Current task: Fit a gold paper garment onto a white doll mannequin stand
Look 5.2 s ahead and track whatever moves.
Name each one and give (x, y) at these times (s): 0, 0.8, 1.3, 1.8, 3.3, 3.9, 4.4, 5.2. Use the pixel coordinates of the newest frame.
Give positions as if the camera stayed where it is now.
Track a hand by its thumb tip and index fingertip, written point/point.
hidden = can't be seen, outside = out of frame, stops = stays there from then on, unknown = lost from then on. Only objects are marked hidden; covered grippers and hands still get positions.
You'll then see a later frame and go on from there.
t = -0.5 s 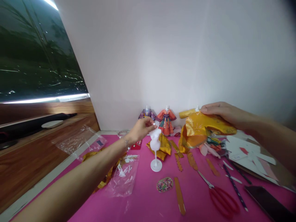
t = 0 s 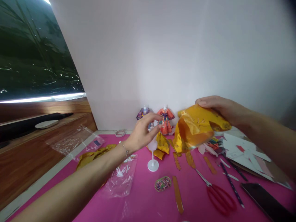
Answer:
gold paper garment: (181, 120) (157, 115) (154, 112) (155, 125) (157, 137) (157, 138) (154, 139) (154, 139)
left hand: (163, 125)/(163, 121) (143, 110)/(141, 113) (143, 105)/(141, 108) (143, 120)/(141, 123) (150, 140)/(153, 134) (152, 142)/(154, 133) (150, 142)/(150, 138) (150, 136)/(149, 129)

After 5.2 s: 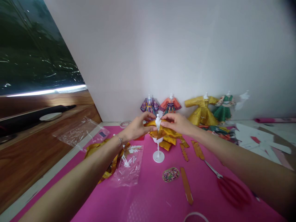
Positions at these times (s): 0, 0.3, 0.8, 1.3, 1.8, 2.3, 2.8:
left hand: (156, 128)/(155, 120) (157, 126)/(155, 122) (153, 121)/(152, 124) (157, 123)/(157, 125) (160, 125)/(159, 128) (156, 123)/(156, 125) (154, 120)/(152, 118)
right hand: (160, 123)/(160, 123) (161, 123)/(161, 123) (160, 124)/(160, 123) (160, 123)/(160, 123) (160, 124)/(160, 123) (179, 118)/(175, 113) (223, 153)/(218, 164)

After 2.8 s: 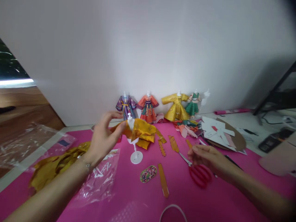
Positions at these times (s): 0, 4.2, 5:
red-handled scissors: (194, 168) (179, 155) (149, 139)
left hand: (124, 122)/(121, 120) (126, 133)/(123, 120) (128, 131)/(129, 123)
right hand: (191, 147)/(188, 157) (172, 166)/(168, 148) (144, 144)/(142, 136)

